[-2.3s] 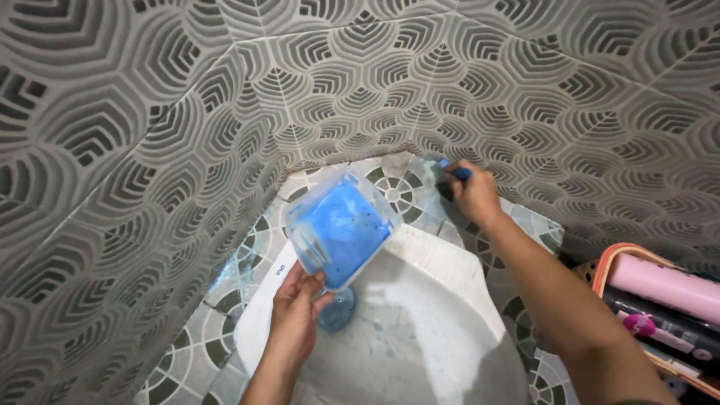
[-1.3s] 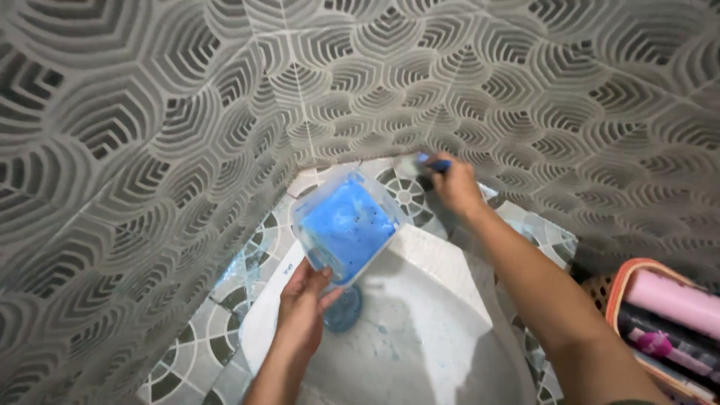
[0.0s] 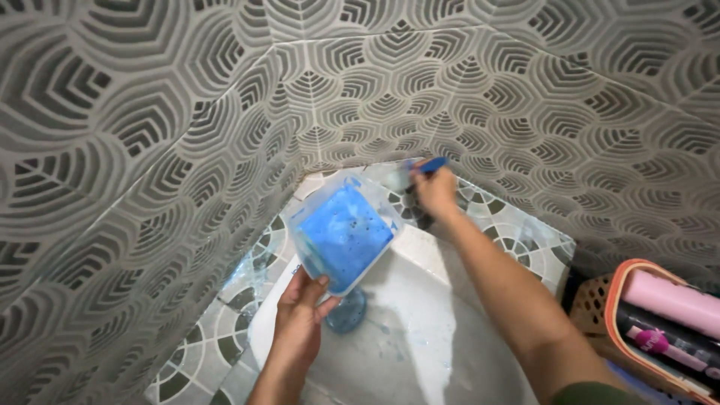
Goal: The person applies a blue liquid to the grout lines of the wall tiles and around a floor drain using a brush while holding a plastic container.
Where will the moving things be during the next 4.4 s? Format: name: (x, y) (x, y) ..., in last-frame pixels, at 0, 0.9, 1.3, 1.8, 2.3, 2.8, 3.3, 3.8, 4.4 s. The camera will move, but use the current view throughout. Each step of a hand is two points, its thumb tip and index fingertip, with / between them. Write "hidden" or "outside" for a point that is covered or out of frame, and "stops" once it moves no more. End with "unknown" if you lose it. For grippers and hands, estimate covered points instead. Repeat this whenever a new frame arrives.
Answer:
clear plastic container of blue liquid: (343, 232) (335, 231) (336, 231) (334, 232) (313, 245) (270, 265) (254, 275) (216, 301) (183, 328)
blue-handled paintbrush: (417, 171) (413, 170) (423, 203) (450, 169) (379, 171) (346, 163) (323, 171) (322, 170) (241, 236)
left hand: (322, 278)/(318, 255) (312, 281)/(309, 257) (313, 278)/(309, 256) (310, 281)/(306, 258) (288, 296)/(287, 274) (246, 324)/(252, 300) (227, 334)/(234, 308) (185, 373)/(194, 340) outside/(162, 370)
right hand: (415, 172)/(419, 168) (413, 179)/(413, 172) (431, 206)/(431, 198) (445, 174)/(444, 167) (381, 181)/(381, 173) (347, 170)/(347, 164) (316, 174)/(319, 168) (313, 176)/(316, 173) (246, 236)/(245, 227)

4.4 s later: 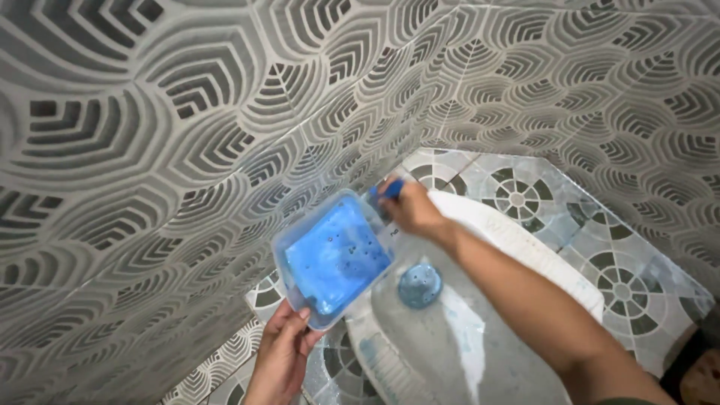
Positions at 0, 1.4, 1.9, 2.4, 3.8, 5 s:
clear plastic container of blue liquid: (333, 258) (316, 279) (322, 280) (333, 279) (325, 283) (391, 255)
blue-handled paintbrush: (382, 194) (369, 213) (398, 192) (457, 161) (419, 175) (480, 162)
left hand: (304, 311)/(310, 288) (288, 336)/(295, 312) (291, 336)/(295, 311) (304, 335)/(312, 310) (292, 343)/(296, 315) (360, 304)/(364, 281)
right hand: (387, 194)/(388, 186) (369, 221)/(371, 213) (401, 200)/(404, 194) (448, 161)/(458, 159) (420, 177)/(419, 167) (481, 172)/(488, 168)

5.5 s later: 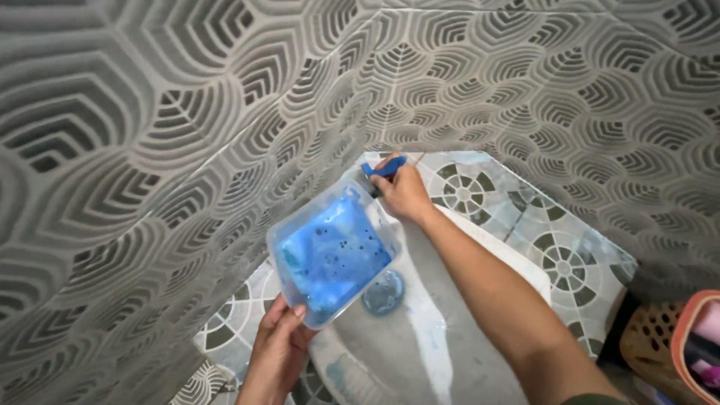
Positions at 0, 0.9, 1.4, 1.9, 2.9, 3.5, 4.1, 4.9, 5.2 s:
clear plastic container of blue liquid: (334, 252) (385, 245) (405, 240) (407, 241) (416, 240) (411, 234) (408, 232) (382, 227) (386, 231)
blue-handled paintbrush: (379, 172) (470, 169) (514, 177) (458, 183) (526, 202) (510, 189) (498, 195) (469, 178) (447, 172)
left hand: (301, 306)/(308, 281) (356, 293)/(360, 268) (375, 285)/(376, 262) (378, 287)/(376, 262) (388, 284)/(387, 259) (382, 282)/(384, 259) (380, 278)/(379, 255) (355, 273)/(359, 252) (360, 278)/(364, 254)
right hand: (379, 178)/(385, 171) (471, 181)/(474, 175) (511, 185)/(518, 179) (461, 191)/(465, 184) (525, 204)/(528, 208) (509, 192)/(513, 191) (494, 196)/(502, 190) (465, 183)/(471, 176) (442, 178)/(449, 174)

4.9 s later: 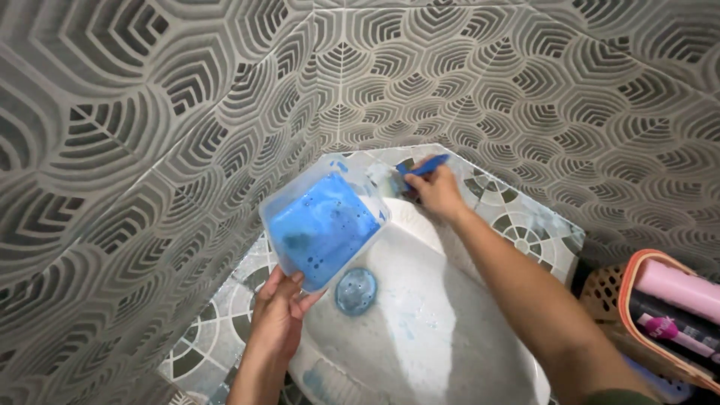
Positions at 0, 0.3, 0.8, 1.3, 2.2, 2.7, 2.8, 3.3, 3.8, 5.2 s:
clear plastic container of blue liquid: (323, 225) (327, 229) (370, 230) (395, 232) (413, 238) (421, 241) (424, 242) (427, 247) (444, 248) (440, 255)
blue-handled paintbrush: (411, 172) (390, 167) (506, 191) (522, 213) (481, 212) (570, 232) (549, 216) (551, 290) (554, 305) (547, 243)
left hand: (297, 274)/(301, 253) (301, 279)/(306, 254) (341, 272)/(346, 254) (366, 272)/(368, 256) (383, 277)/(385, 259) (388, 278)/(390, 261) (390, 280)/(395, 261) (396, 283)/(399, 265) (412, 282)/(413, 266) (408, 291)/(411, 273)
right hand: (407, 178)/(413, 170) (386, 174)/(393, 169) (505, 197)/(514, 190) (514, 215)/(524, 217) (478, 216)/(484, 213) (569, 232)/(580, 229) (548, 223)/(554, 216) (545, 295)/(557, 290) (548, 307)/(559, 306) (543, 244)/(550, 245)

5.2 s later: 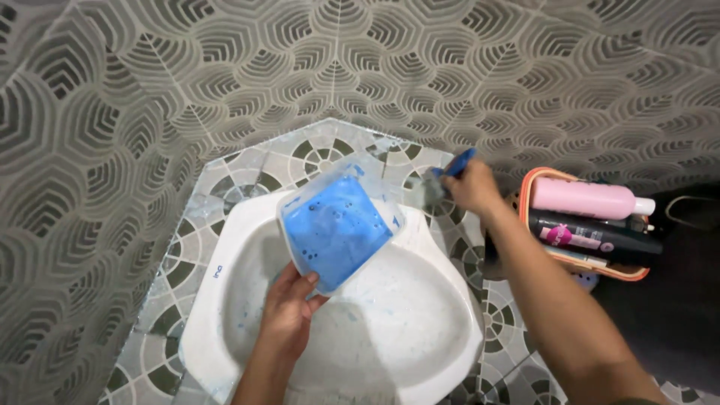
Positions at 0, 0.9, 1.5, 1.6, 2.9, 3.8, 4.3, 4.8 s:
clear plastic container of blue liquid: (339, 225) (324, 225) (327, 220) (324, 221) (252, 235) (235, 236) (221, 234) (301, 230)
blue-handled paintbrush: (443, 175) (444, 192) (440, 227) (445, 205) (381, 211) (339, 207) (351, 175) (400, 177)
left hand: (314, 274)/(316, 253) (298, 274)/(302, 254) (300, 271)/(304, 248) (295, 273)/(302, 251) (228, 295)/(232, 261) (217, 300)/(216, 270) (202, 302)/(207, 271) (282, 287)/(276, 255)
right hand: (440, 178)/(447, 177) (438, 194)/(445, 192) (443, 226)/(452, 224) (437, 212)/(446, 211) (382, 217)/(388, 211) (338, 203)/(344, 196) (352, 180)/(360, 168) (403, 187)/(403, 169)

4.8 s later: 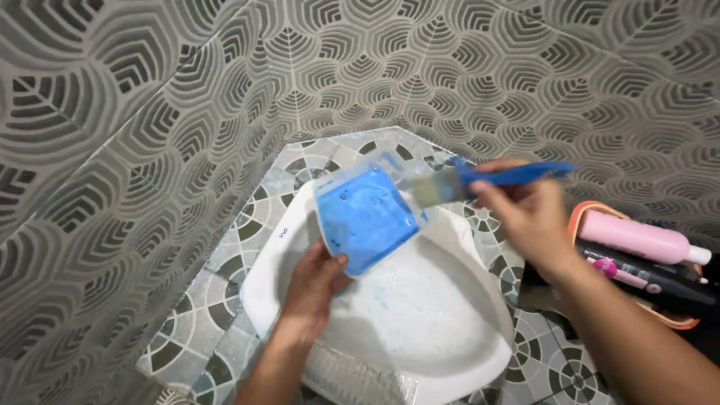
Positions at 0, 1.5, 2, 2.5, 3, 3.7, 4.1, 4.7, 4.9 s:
clear plastic container of blue liquid: (370, 214) (299, 241) (295, 240) (282, 242) (310, 237) (381, 233) (402, 240) (422, 243) (410, 246)
blue-handled paintbrush: (475, 179) (426, 157) (367, 170) (314, 165) (461, 170) (438, 187) (503, 203) (495, 241) (493, 217)
left hand: (345, 259)/(343, 232) (273, 295)/(276, 269) (269, 299)/(269, 267) (256, 303)/(261, 275) (284, 292)/(286, 264) (351, 272)/(352, 255) (372, 275)/(371, 257) (391, 278)/(390, 258) (379, 286)/(376, 261)
right hand: (477, 188)/(480, 172) (426, 168)/(423, 160) (370, 173)/(371, 166) (311, 173)/(313, 163) (465, 176)/(466, 166) (439, 194)/(443, 186) (508, 209)/(510, 199) (489, 248)/(495, 243) (488, 217)/(493, 213)

